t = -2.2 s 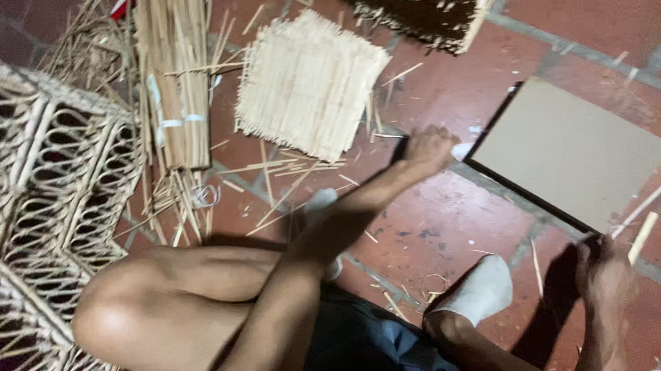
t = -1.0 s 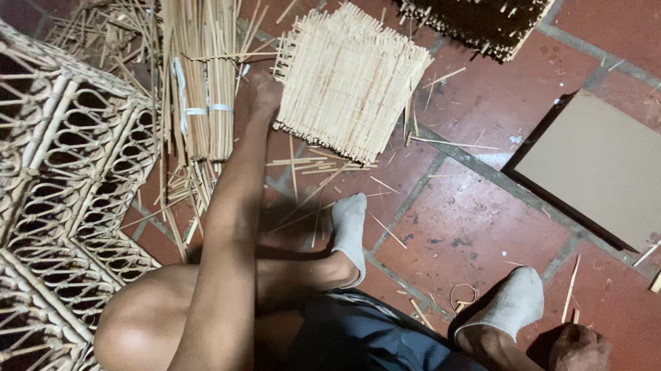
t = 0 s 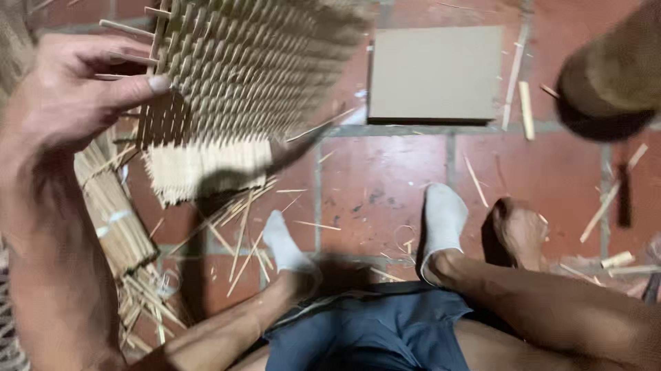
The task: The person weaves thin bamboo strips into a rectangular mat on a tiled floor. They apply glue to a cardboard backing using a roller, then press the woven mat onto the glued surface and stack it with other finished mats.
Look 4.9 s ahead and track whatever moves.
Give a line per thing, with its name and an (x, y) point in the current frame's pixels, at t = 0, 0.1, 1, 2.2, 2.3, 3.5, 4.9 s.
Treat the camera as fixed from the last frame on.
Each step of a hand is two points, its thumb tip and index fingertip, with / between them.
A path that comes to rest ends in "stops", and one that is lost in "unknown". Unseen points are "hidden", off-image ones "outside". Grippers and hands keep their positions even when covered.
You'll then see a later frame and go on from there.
woven bamboo mat: (248, 67) (321, 46) (459, 151) (409, 187) (410, 187) (408, 187) (417, 184)
short flat bamboo stick: (527, 110) (527, 110) hidden (516, 109) (516, 120) (455, 257) (451, 252)
left hand: (158, 84)/(161, 62) (217, 65)/(221, 41) (347, 152)/(357, 142) (394, 208)/(395, 182) (395, 207)/(396, 181) (459, 209)/(469, 187) (465, 210)/(469, 177)
right hand: (494, 207)/(503, 205) (506, 196)/(512, 199) (607, 187)/(622, 145) (518, 127)/(523, 127) (515, 136)/(520, 137) (459, 273)/(464, 270) (455, 268)/(460, 268)

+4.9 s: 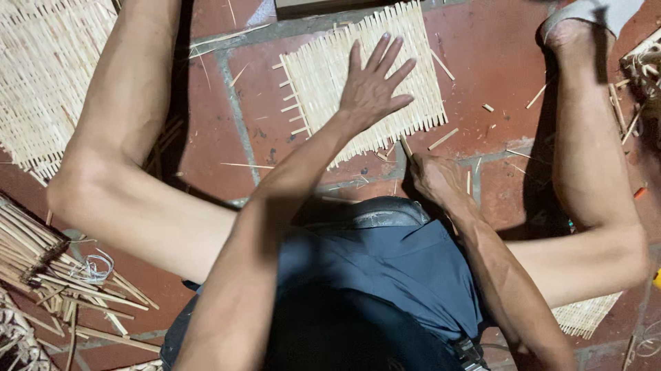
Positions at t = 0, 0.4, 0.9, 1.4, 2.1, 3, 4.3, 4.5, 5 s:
woven bamboo mat: (359, 82) (362, 86) (367, 89) (371, 88) (373, 80) (370, 91) (361, 114) stops
short flat bamboo stick: (408, 151) (408, 153) (385, 156) (384, 161) (362, 162) (447, 139) (441, 38) (446, 32) (414, 31)
left hand: (415, 100)/(415, 59) (403, 110)/(406, 73) (387, 114)/(390, 74) (388, 116)/(391, 75) (373, 114)/(375, 66) (389, 123)/(387, 75) (410, 163)/(418, 122) (412, 161)/(419, 119) (401, 148)/(403, 105)
right hand: (412, 167)/(417, 165) (414, 170)/(420, 169) (392, 174)/(396, 164) (394, 176)/(398, 174) (375, 179)/(379, 173) (444, 145)/(443, 146) (439, 29)/(436, 36) (444, 25)/(439, 30) (412, 24)/(411, 34)

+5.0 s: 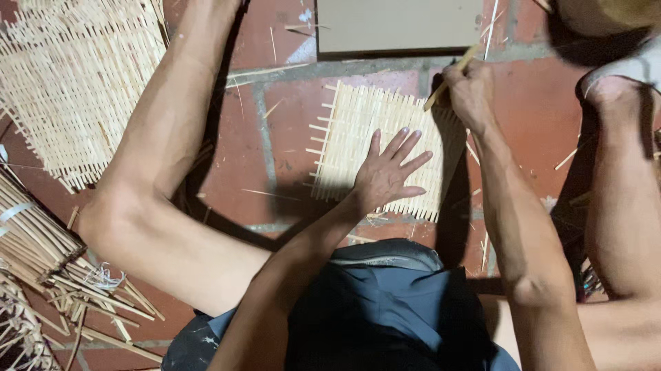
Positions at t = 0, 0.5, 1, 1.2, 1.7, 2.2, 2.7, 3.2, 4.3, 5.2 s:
short flat bamboo stick: (450, 77) (453, 76) (448, 74) (437, 61) (410, 62) (415, 61) (390, 59) (486, 58) (500, 154) (500, 154)
left hand: (424, 192)/(431, 149) (424, 193)/(431, 151) (424, 193)/(431, 152) (422, 189)/(427, 144) (411, 184)/(411, 139) (413, 183)/(411, 138) (397, 181)/(392, 157) (413, 172)/(410, 135) (355, 132)/(340, 103) (392, 161)/(396, 134)
right hand: (449, 71)/(446, 79) (451, 68)/(451, 76) (445, 68)/(443, 69) (437, 47)/(436, 58) (409, 53)/(408, 65) (418, 56)/(413, 62) (389, 52)/(389, 61) (473, 68)/(469, 89) (441, 163)/(444, 150) (408, 196)/(397, 181)

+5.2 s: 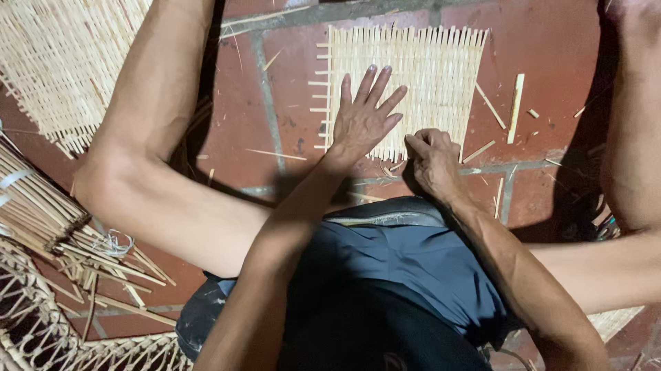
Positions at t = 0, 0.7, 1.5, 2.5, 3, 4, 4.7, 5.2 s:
left hand: (400, 117)/(404, 87) (407, 140)/(406, 84) (406, 146)/(404, 86) (406, 151)/(402, 83) (407, 156)/(418, 95) (411, 147)/(412, 105) (405, 154)/(416, 95) (403, 152)/(412, 95)
right hand: (417, 153)/(405, 138) (400, 147)/(405, 149) (404, 144)/(415, 132) (423, 122)/(426, 123) (416, 64)/(422, 57) (413, 27)/(417, 24) (415, 37)/(413, 5) (402, 38)/(404, 26)

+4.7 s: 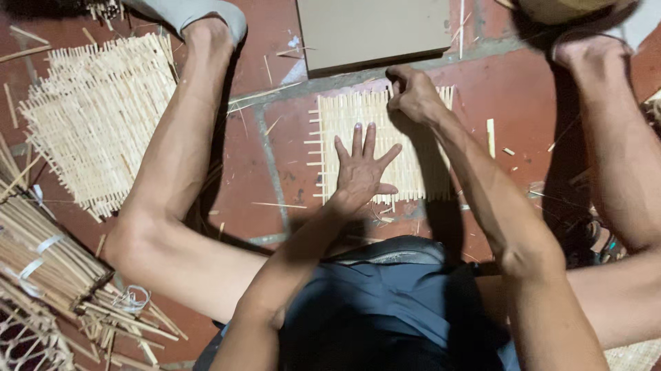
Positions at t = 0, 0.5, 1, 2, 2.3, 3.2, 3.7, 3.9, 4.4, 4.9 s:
left hand: (399, 195)/(402, 144) (396, 194)/(398, 143) (316, 146)/(309, 135) (242, 87)/(233, 78) (300, 71)/(290, 55) (306, 65)/(297, 59) (311, 55)/(302, 51) (312, 54)/(303, 50) (297, 60)/(298, 49) (316, 70)/(312, 68)
right hand: (394, 96)/(389, 72) (383, 98)/(383, 89) (456, 147)/(458, 141) outside outside outside outside outside outside outside

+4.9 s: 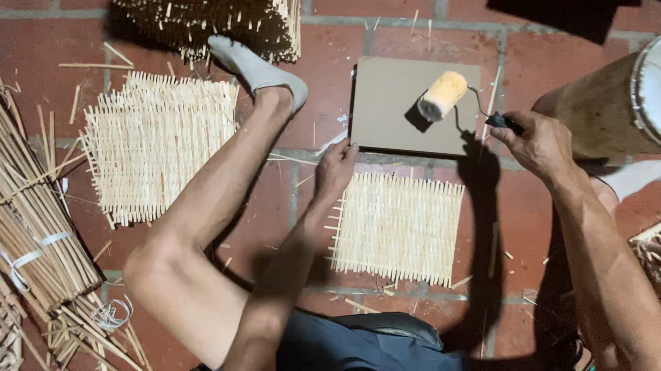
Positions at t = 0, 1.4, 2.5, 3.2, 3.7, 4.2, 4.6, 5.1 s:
glue roller with black handle: (442, 96) (423, 74) (457, 140) (437, 129) (413, 133) (448, 116) (354, 93) (486, 95)
left hand: (353, 148)/(349, 144) (352, 150)/(348, 142) (351, 148)/(347, 140) (350, 148)/(349, 140) (322, 154)/(320, 141) (349, 144)/(350, 141) (341, 158)/(343, 144) (339, 161)/(342, 144)
right hand: (492, 132)/(504, 118) (481, 78)/(487, 65) (460, 193)/(465, 187) (508, 146)/(499, 137) (483, 142)/(478, 130) (517, 132)/(519, 114) (416, 96)/(412, 80) (558, 86)/(568, 75)

